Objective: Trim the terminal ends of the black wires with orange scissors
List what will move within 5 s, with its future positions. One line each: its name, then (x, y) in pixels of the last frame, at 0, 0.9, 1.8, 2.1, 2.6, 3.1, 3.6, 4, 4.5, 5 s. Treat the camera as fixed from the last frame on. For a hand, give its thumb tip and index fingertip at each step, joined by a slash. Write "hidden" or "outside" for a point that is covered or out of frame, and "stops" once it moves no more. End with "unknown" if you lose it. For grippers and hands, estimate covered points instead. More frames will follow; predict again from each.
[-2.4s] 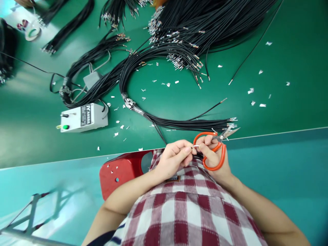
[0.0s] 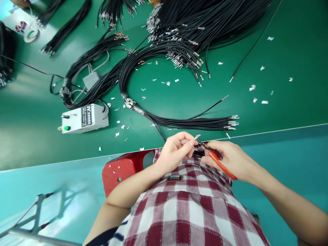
orange-handled scissors: (214, 156) (213, 153) (214, 151) (214, 151) (215, 157) (222, 144) (214, 146) (219, 163) (236, 143) (227, 140)
black wire with metal terminal: (194, 141) (193, 142) (194, 141) (193, 141) (191, 140) (201, 157) (200, 162) (196, 144) (201, 145) (199, 141)
left hand: (199, 139)/(195, 145) (200, 141)/(193, 147) (200, 139)/(192, 147) (200, 140)/(193, 147) (194, 140)/(192, 146) (203, 158)/(201, 164) (198, 164)/(201, 166) (197, 146)/(197, 147) (207, 147)/(198, 148) (201, 143)/(201, 134)
right hand: (201, 159)/(212, 160) (197, 159)/(213, 161) (199, 160)/(213, 158) (198, 158)/(215, 156) (200, 163)/(211, 163) (206, 155)/(209, 153) (203, 164)/(208, 155) (207, 159)/(212, 160) (210, 145)/(219, 144) (203, 142)/(213, 140)

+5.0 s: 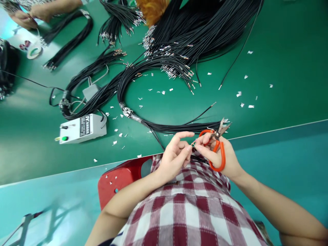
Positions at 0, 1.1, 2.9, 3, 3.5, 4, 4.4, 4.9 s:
orange-handled scissors: (216, 142) (203, 145) (254, 152) (261, 140) (245, 147) (229, 143) (212, 149) (216, 141)
black wire with metal terminal: (192, 145) (183, 141) hidden hidden hidden hidden hidden hidden
black wire with metal terminal: hidden hidden (196, 135) (201, 139) (216, 162) (203, 151) (192, 145) (193, 146)
left hand: (193, 146)/(194, 138) (186, 140)/(188, 136) (182, 135)/(183, 136) (179, 138)/(182, 139) (212, 164)/(214, 165) (206, 151)/(202, 156) (194, 147)/(193, 151) (194, 145)/(195, 151)
right hand: (196, 145)/(205, 143) (196, 145)/(207, 146) (235, 143)/(241, 146) (236, 140)/(242, 143) (220, 148)/(230, 151) (208, 145)/(215, 143) (197, 147)/(204, 146) (198, 143)/(206, 142)

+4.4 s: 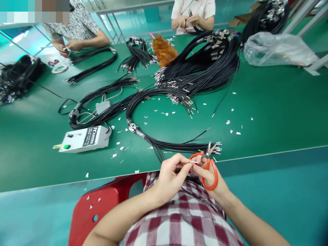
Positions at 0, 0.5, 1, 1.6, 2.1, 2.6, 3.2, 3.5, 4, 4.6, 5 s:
orange-handled scissors: (207, 166) (210, 159) (210, 156) (209, 156) (209, 153) (209, 155) (208, 174) (207, 170) (206, 171) (207, 175) (215, 170)
black wire with metal terminal: (190, 162) (190, 162) (189, 160) (187, 157) (188, 157) (188, 156) (189, 155) (189, 156) (189, 157) (188, 157) (191, 163)
left hand: (192, 163)/(190, 168) (192, 161)/(192, 168) (191, 159)/(192, 168) (188, 158)/(187, 163) (192, 156)/(186, 159) (190, 155)/(189, 162) (191, 155)/(190, 160) (193, 155)/(188, 161) (194, 156)/(188, 162) (193, 157)/(187, 163) (194, 163)/(190, 169)
right hand: (193, 164)/(200, 164) (195, 160)/(201, 160) (195, 157)/(200, 158) (191, 155)/(199, 158) (193, 153)/(200, 154) (191, 153)/(199, 156) (193, 176)/(210, 178) (192, 174)/(208, 175) (191, 172)/(209, 175) (194, 173)/(208, 179) (201, 171)/(210, 173)

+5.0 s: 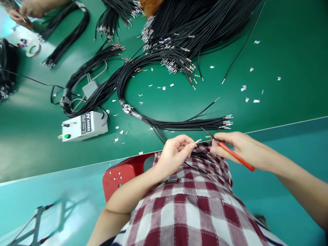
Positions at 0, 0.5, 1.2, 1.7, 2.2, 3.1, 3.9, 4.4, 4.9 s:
orange-handled scissors: (225, 148) (206, 162) (216, 160) (223, 136) (218, 134) (207, 142) (202, 141) (221, 145) (222, 142)
black wire with metal terminal: (195, 143) (192, 158) (196, 142) (196, 141) (194, 139) (182, 135) (184, 136) (193, 141) (197, 147)
left hand: (199, 143)/(195, 148) (201, 162)/(202, 167) (198, 143)/(196, 146) (197, 141)/(196, 146) (196, 140)/(193, 141) (183, 136)/(187, 131) (184, 136)/(190, 130) (196, 142)/(189, 131) (201, 149)/(200, 154)
right hand: (208, 150)/(219, 151) (209, 158)/(213, 161) (208, 158)/(211, 158) (200, 140)/(213, 140) (198, 137)/(209, 137) (197, 142)/(205, 141) (194, 139)/(204, 142) (209, 145)/(212, 151) (199, 142)/(211, 144)

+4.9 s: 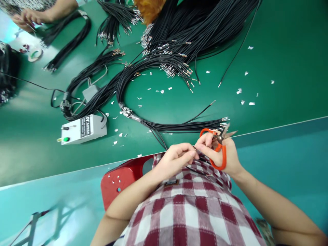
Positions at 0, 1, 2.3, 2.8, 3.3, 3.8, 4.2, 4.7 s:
orange-handled scissors: (218, 143) (203, 143) (206, 142) (251, 132) (254, 131) (249, 137) (233, 141) (218, 142)
black wire with metal terminal: (195, 149) (187, 141) (190, 141) hidden hidden hidden hidden hidden
black wire with metal terminal: hidden hidden hidden hidden (193, 139) (208, 147) (207, 149) (193, 142)
left hand: (198, 150)/(197, 156) (193, 142)/(187, 149) (195, 144)/(192, 149) (195, 139)/(195, 137) (192, 158)/(192, 137) (206, 149)/(206, 150) (204, 150)/(204, 152) (193, 145)/(191, 146)
right hand: (196, 144)/(208, 146) (201, 140)/(207, 142) (203, 140)/(211, 142) (237, 126)/(237, 133) (236, 126)/(237, 131) (228, 136)/(230, 134) (213, 143)/(215, 142) (202, 142)/(206, 143)

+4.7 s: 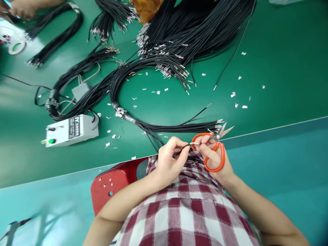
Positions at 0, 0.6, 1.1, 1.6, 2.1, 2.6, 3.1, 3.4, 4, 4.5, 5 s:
orange-handled scissors: (213, 145) (208, 144) (207, 141) (210, 140) (216, 140) (215, 141) (213, 141) (208, 141) (211, 144) (212, 141) (206, 157)
black wire with metal terminal: (189, 144) (186, 143) (185, 144) (187, 146) (189, 147) (189, 149) (189, 147) (189, 148) (188, 147) (187, 143) (182, 137)
left hand: (188, 147)/(187, 149) (188, 145)/(184, 146) (188, 143)/(185, 150) (192, 147)/(185, 150) (191, 148)/(187, 152) (188, 149)/(190, 155) (191, 148)/(188, 153) (191, 150)/(188, 154) (189, 150)/(188, 153) (189, 142)/(187, 147) (183, 137)/(183, 142)
right hand: (197, 144)/(201, 145) (193, 140)/(197, 142) (190, 140)/(195, 141) (193, 139)/(197, 141) (196, 144)/(201, 143) (196, 145)/(203, 144) (196, 144)/(200, 143) (193, 143)/(196, 143) (194, 143)/(199, 144) (192, 140)/(202, 141) (192, 158)/(203, 158)

